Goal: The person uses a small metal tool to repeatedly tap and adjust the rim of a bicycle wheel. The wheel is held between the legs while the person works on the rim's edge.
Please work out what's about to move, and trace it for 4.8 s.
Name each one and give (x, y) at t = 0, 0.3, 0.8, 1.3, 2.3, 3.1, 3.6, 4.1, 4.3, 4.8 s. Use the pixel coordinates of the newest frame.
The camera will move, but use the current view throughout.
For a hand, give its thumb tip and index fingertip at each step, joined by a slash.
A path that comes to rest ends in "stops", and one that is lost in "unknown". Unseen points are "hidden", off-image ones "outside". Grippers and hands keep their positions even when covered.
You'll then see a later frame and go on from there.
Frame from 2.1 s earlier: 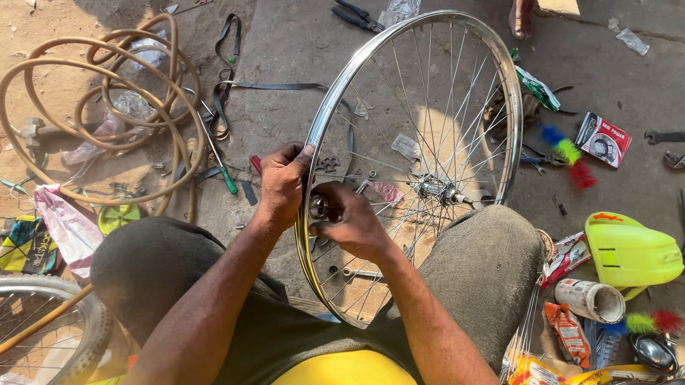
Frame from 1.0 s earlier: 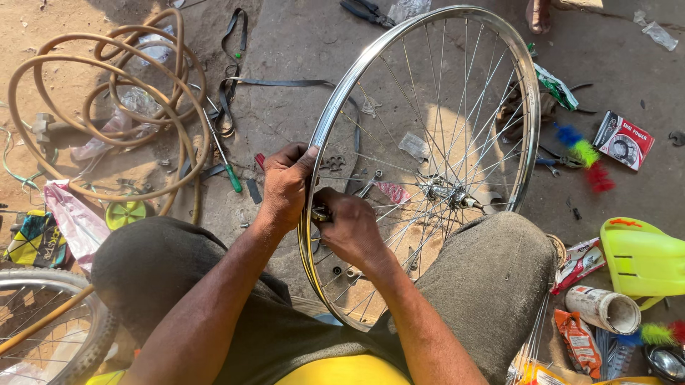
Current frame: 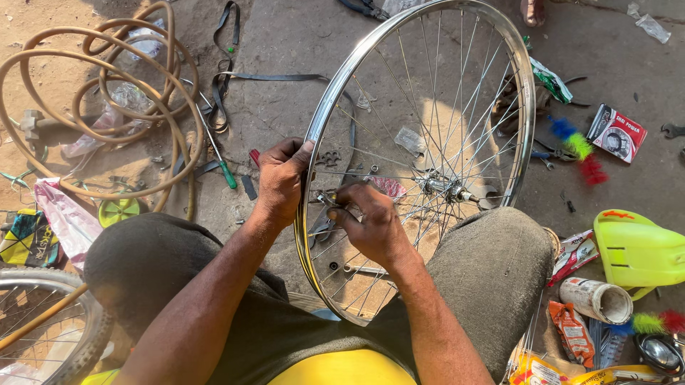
small metal spoke wrench: (326, 200) (323, 202) (326, 204) (321, 200) (317, 205) (320, 214) (318, 222) (321, 207) stops
right hand: (326, 216)/(333, 201) (319, 211)/(327, 201) (323, 212)/(329, 197) (321, 206)/(321, 194) (318, 220)/(315, 206) (323, 211)/(319, 200) (313, 234)/(316, 213) (320, 219)/(326, 202) (318, 227)/(312, 199) (317, 226)/(321, 216)

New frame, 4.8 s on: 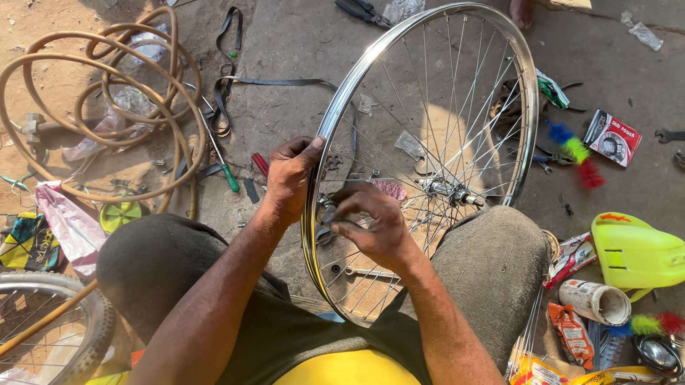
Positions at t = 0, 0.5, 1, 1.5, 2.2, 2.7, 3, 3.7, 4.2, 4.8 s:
small metal spoke wrench: (326, 210) (328, 208) (341, 194) (321, 202) (324, 212) (318, 215) (322, 213) (315, 214) (346, 200) (322, 199)
left hand: (320, 141)/(325, 157) (320, 141)/(326, 154) (321, 140)/(326, 156) (324, 128)/(329, 141) (317, 143)/(321, 156) (315, 142)/(319, 155) (313, 139)/(317, 154) (313, 136)/(316, 151) (312, 133)/(315, 147) (311, 142)/(315, 160)
right hand: (325, 226)/(330, 216) (335, 210)/(332, 194) (337, 212)/(345, 200) (328, 204)/(321, 189) (313, 225)/(323, 198) (318, 207)/(315, 193) (321, 222)/(323, 198) (315, 211)/(314, 202) (339, 212)/(350, 205) (337, 207)/(329, 192)

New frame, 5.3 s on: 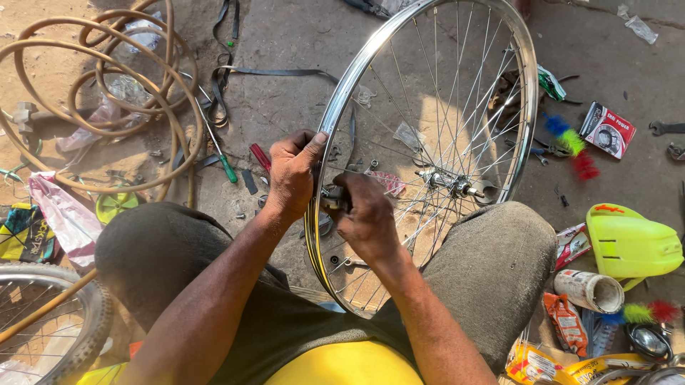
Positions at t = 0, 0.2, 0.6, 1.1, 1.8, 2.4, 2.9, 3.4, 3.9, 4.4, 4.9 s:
small metal spoke wrench: (332, 196) (326, 214) (324, 197) (328, 199) (327, 202) (327, 209) (328, 200) (323, 197) (324, 201) (334, 171) (320, 200)
left hand: (322, 137)/(327, 152) (321, 135)/(325, 153) (313, 135)/(322, 153) (314, 138)/(323, 157) (309, 134)/(325, 153) (308, 132)/(323, 153) (303, 133)/(319, 157) (301, 129)/(314, 156) (301, 128)/(315, 154) (303, 128)/(316, 154) (313, 129)/(319, 146)
right hand: (327, 201)/(335, 192) (333, 218)/(331, 195) (324, 223)/(324, 196) (332, 208)/(339, 191) (326, 221)/(329, 206) (341, 208)/(329, 199) (332, 223)/(340, 211) (331, 218)/(331, 205) (323, 224)/(320, 200) (339, 179)/(339, 164) (322, 217)/(324, 208)

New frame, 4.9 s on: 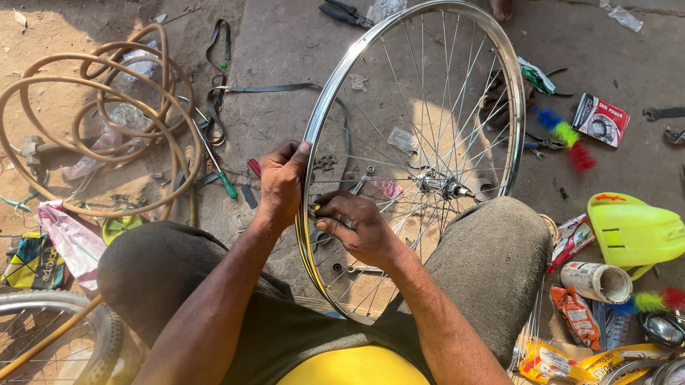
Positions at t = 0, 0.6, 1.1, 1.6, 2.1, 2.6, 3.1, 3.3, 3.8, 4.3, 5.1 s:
right hand: (319, 227)/(320, 217) (317, 235)/(316, 210) (317, 229)/(326, 208) (322, 230)/(322, 203) (322, 218)/(319, 200) (317, 231)/(321, 207) (321, 233)/(327, 219) (319, 237)/(323, 223) (328, 217)/(326, 202) (323, 219)/(323, 200) (327, 218)/(320, 202)

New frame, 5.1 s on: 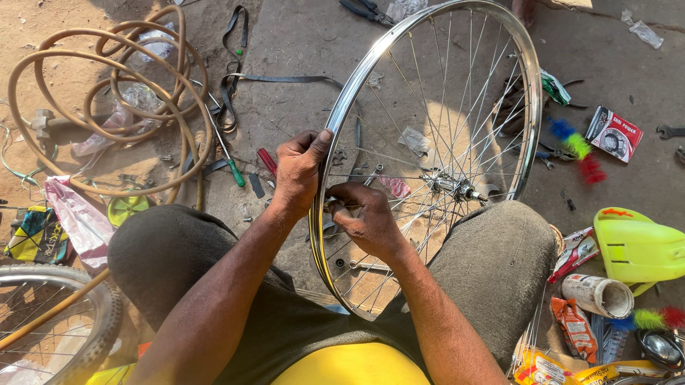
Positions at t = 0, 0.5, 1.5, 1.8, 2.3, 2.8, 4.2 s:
small metal spoke wrench: (334, 203) (331, 202) (330, 199) (354, 178) (335, 195) (329, 198) (330, 201)
right hand: (334, 210)/(328, 194) (336, 202)/(325, 195) (332, 215)/(335, 204) (353, 186)/(356, 178) (328, 200)/(340, 189) (329, 193)/(333, 178) (327, 210)/(337, 193)

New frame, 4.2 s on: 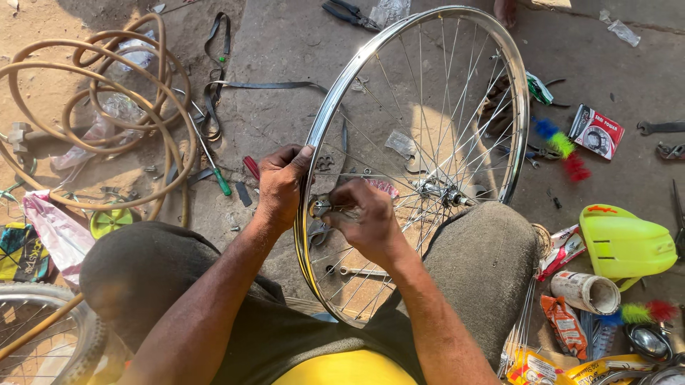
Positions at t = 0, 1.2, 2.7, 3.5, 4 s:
chrome spoked bicycle wheel without tire: (428, 188) (431, 184) (434, 190) (431, 179) (431, 175)
small metal spoke wrench: (320, 206) (327, 188) (322, 196) (311, 213) (329, 198)
left hand: (310, 148)/(316, 164) (304, 140)/(311, 152) (307, 143)/(316, 157) (303, 137)/(308, 153) (301, 133)/(307, 150)
right hand: (318, 215)/(327, 198) (335, 195)/(336, 186) (315, 212)/(329, 180) (314, 221)/(309, 198) (320, 215)/(328, 205)

